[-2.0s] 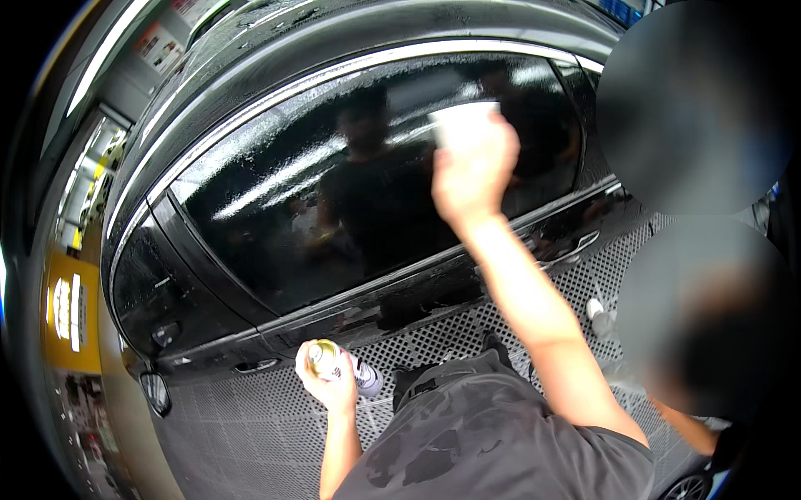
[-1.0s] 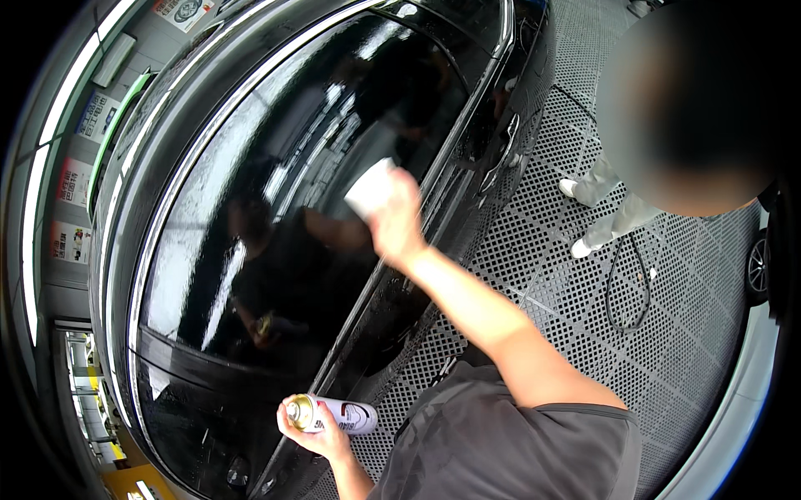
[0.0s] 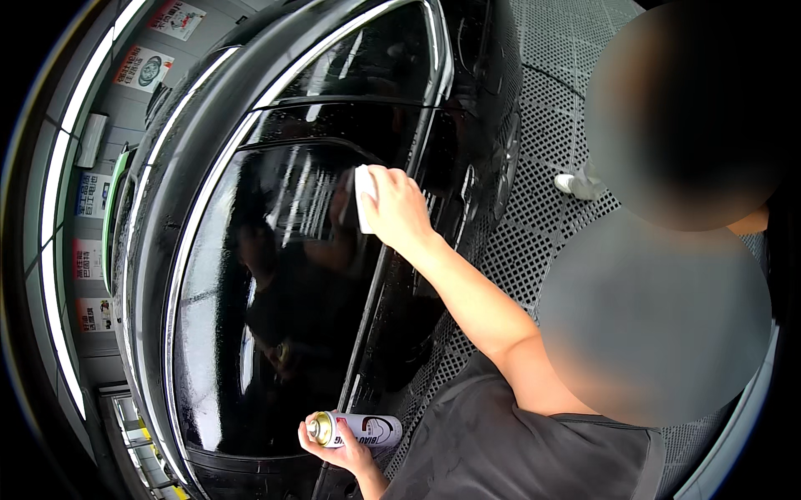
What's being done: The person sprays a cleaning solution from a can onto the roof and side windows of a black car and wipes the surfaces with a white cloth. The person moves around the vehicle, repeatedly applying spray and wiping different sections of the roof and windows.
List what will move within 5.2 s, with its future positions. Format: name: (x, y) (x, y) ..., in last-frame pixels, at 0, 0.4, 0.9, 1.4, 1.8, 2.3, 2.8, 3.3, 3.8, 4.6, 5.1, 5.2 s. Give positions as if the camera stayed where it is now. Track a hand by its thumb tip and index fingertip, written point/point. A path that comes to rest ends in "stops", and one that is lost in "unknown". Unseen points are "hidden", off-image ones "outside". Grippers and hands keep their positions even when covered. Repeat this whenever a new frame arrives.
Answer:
white aerosol spray can: (355, 430) (360, 430) (355, 452) (353, 454) (352, 443) (363, 442) (370, 437) (363, 438) (353, 466) outside stops
white wiping pad: (367, 199) (373, 206) (348, 329) (282, 320) (232, 338) (277, 177) (365, 182) (218, 219) (184, 371) (296, 435) (318, 419) (321, 421)
left hand: (338, 422)/(301, 421) (343, 423)/(305, 419) (342, 444)/(306, 441) (342, 447)/(310, 450) (340, 435)/(307, 440) (350, 438)/(321, 446) (361, 431)/(329, 438) (354, 430)/(323, 437) (347, 459)/(321, 466) (350, 493)/(326, 498) (349, 499)/outside outside
right hand: (355, 193)/(359, 165) (375, 197)/(383, 180) (350, 319)/(349, 299) (291, 316)/(282, 310) (242, 340)/(240, 337) (277, 198)/(256, 188) (361, 174)/(338, 159) (217, 225)/(210, 218) (192, 375)/(178, 372) (306, 438)/(294, 440) (333, 435)/(320, 429) (338, 435)/(324, 432)

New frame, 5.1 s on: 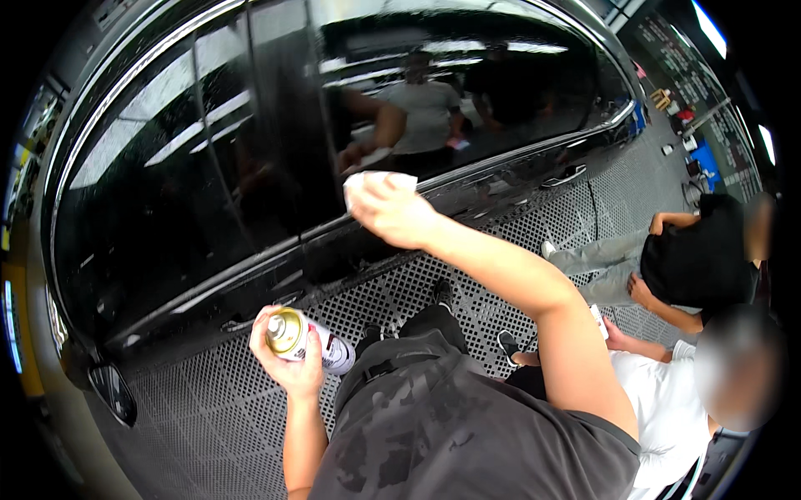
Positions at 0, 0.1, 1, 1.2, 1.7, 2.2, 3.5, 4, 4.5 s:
white aerosol spray can: (310, 343) (311, 344) (318, 333) (327, 336) (338, 315) (334, 309) (585, 176) (594, 165) (596, 169)
white wiping pad: (379, 189) (367, 196) (511, 145) (588, 125) (362, 179) (358, 112) (610, 52) (607, 69) (599, 124)
left hand: (309, 333)/(263, 318) (304, 332)/(260, 318) (305, 319)/(251, 292) (310, 320)/(256, 296) (325, 303)/(265, 275) (324, 299)/(269, 269) (578, 171)/(571, 128) (589, 161)/(579, 122) (589, 167)/(584, 125)
right hand: (367, 222)/(357, 204) (365, 230)/(350, 213) (512, 179)/(501, 168) (586, 143)/(578, 133) (355, 194)/(349, 182) (350, 107)/(353, 100) (606, 77)/(614, 56) (603, 91)/(610, 69) (598, 126)/(607, 115)

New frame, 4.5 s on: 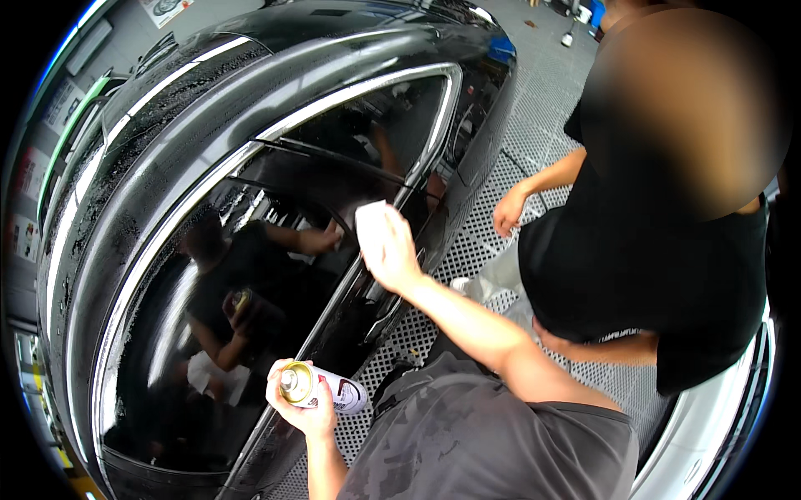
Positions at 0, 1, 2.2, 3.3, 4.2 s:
white aerosol spray can: (324, 389) (327, 378) (307, 399) (333, 391) (327, 416)
white wiping pad: (373, 230) (253, 166) (217, 258) (387, 148) (338, 207)
left hand: (324, 381)/(275, 371) (340, 366)/(292, 356) (307, 387)/(260, 383) (324, 371)/(276, 356) (326, 402)/(274, 383)
right hand: (375, 232)/(379, 205) (238, 267)/(193, 230) (243, 292)/(209, 269) (394, 163)/(402, 133) (344, 216)/(344, 177)

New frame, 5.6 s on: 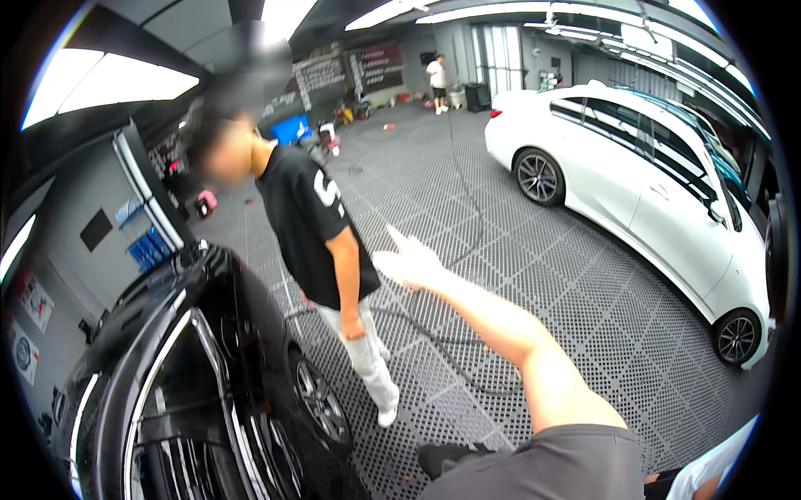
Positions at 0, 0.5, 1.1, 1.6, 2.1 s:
white aerosol spray can: hidden (357, 494) outside outside outside
white wiping pad: (393, 266) (415, 300) (444, 370) (461, 370) (467, 366)
left hand: outside (347, 477)/(318, 477) outside outside outside
right hand: (381, 261)/(395, 229) (409, 295)/(384, 286) (433, 371)/(431, 370) (453, 371)/(450, 368) (458, 368)/(461, 369)

